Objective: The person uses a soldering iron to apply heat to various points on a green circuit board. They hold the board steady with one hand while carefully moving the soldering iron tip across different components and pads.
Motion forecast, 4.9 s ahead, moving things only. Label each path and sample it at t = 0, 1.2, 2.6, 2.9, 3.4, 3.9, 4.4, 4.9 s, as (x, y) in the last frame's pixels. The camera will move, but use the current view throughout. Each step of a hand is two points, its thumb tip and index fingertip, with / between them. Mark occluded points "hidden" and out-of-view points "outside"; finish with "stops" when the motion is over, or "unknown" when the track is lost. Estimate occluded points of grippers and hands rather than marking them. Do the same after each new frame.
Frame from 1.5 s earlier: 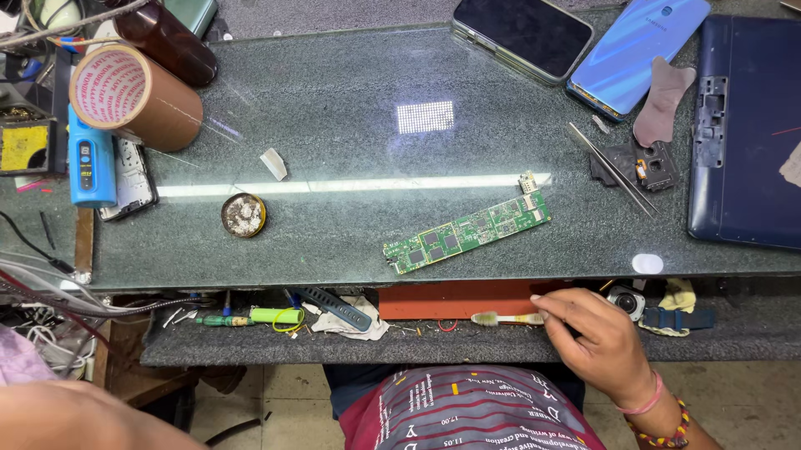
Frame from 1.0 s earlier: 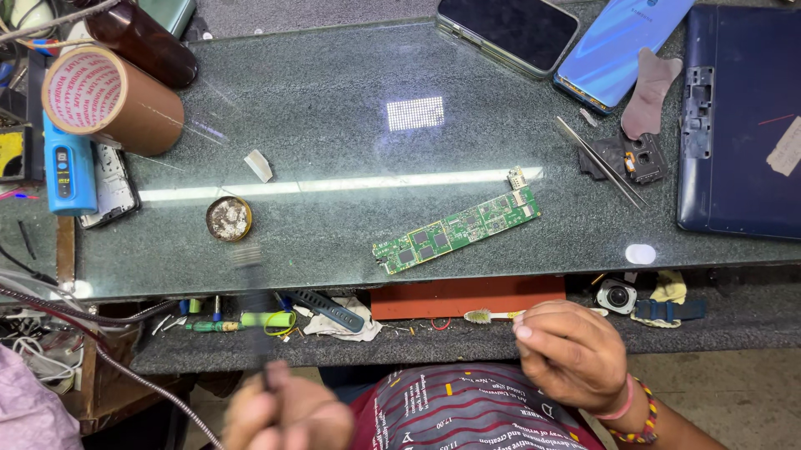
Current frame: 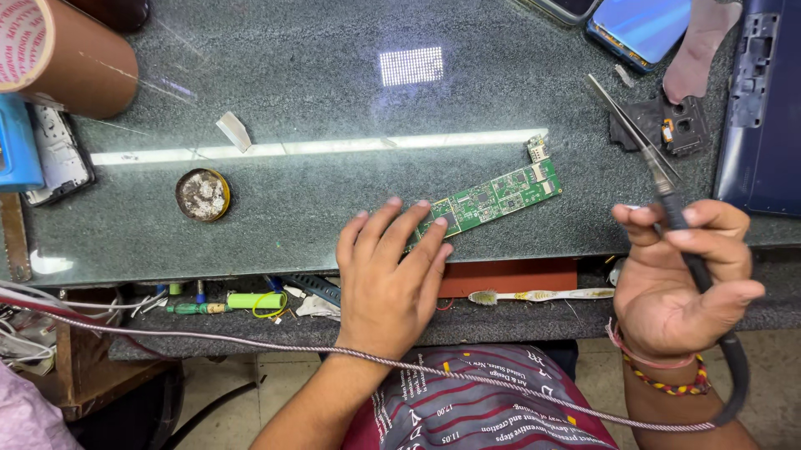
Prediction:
black soldering iron: (686, 244) (568, 285) stops
long green circuit board: (477, 206) (468, 183) stops
right hand: (737, 289)/(674, 238) (526, 268)/(547, 263) (524, 274)/(542, 267) (522, 278)/(540, 268) (520, 280)/(538, 270) (521, 278)/(540, 268) stops

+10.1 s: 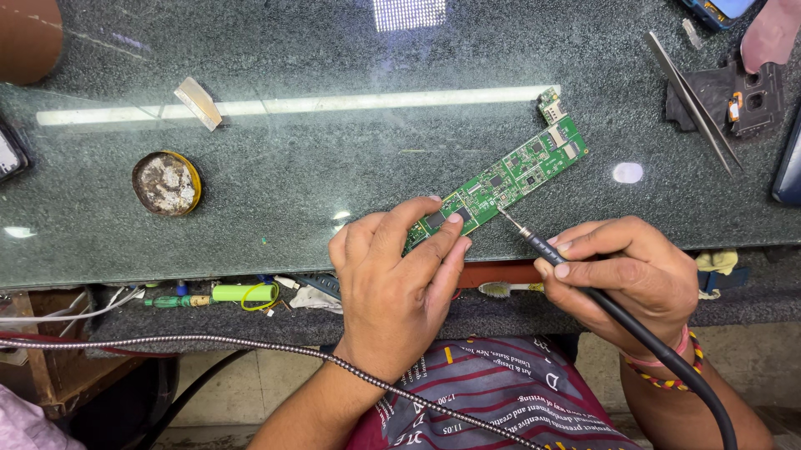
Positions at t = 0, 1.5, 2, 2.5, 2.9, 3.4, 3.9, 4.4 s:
right hand: (539, 271)/(563, 264) (538, 266)/(561, 257) (540, 264)/(563, 256) (541, 264)/(564, 255) (544, 262)/(567, 256) (545, 259)/(570, 256) stops

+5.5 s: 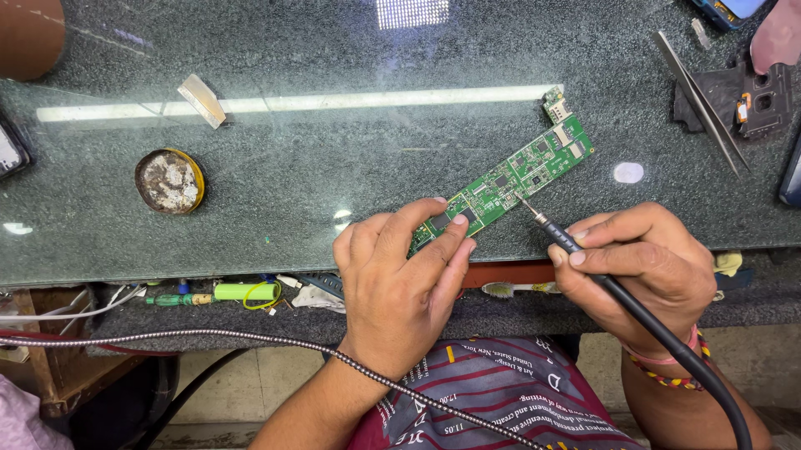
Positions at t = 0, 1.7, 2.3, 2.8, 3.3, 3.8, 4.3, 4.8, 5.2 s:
black soldering iron: (602, 278) (601, 279) (600, 280) (604, 285) (601, 282) (602, 284) (632, 284) (607, 300) (596, 304)
long green circuit board: hidden hidden (499, 191) (500, 190) (499, 191) (499, 191) (484, 210) stops
right hand: (553, 255)/(581, 255) (554, 255)/(583, 257) (553, 254)/(582, 257) (556, 258)/(584, 261) (556, 259)/(584, 261) (555, 257)/(583, 260) (582, 253)/(612, 258) (558, 281)/(585, 277) (548, 286)/(575, 282)

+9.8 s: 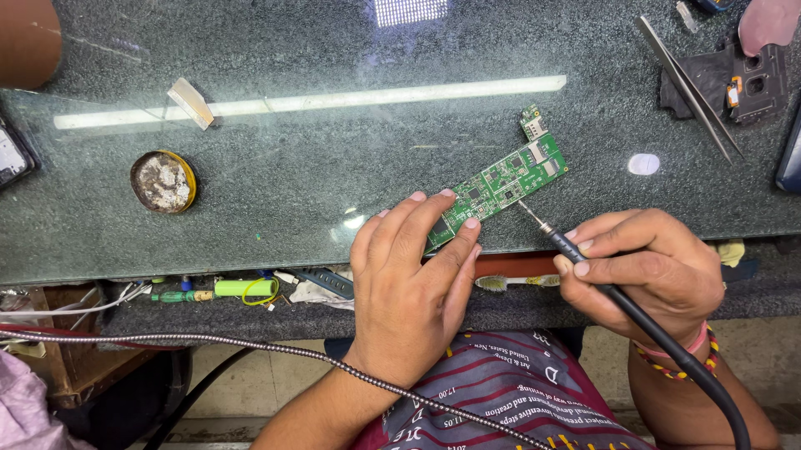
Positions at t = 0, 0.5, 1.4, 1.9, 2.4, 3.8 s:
black soldering iron: (606, 286) (606, 285) (610, 284) (613, 283) (616, 283) (586, 263)

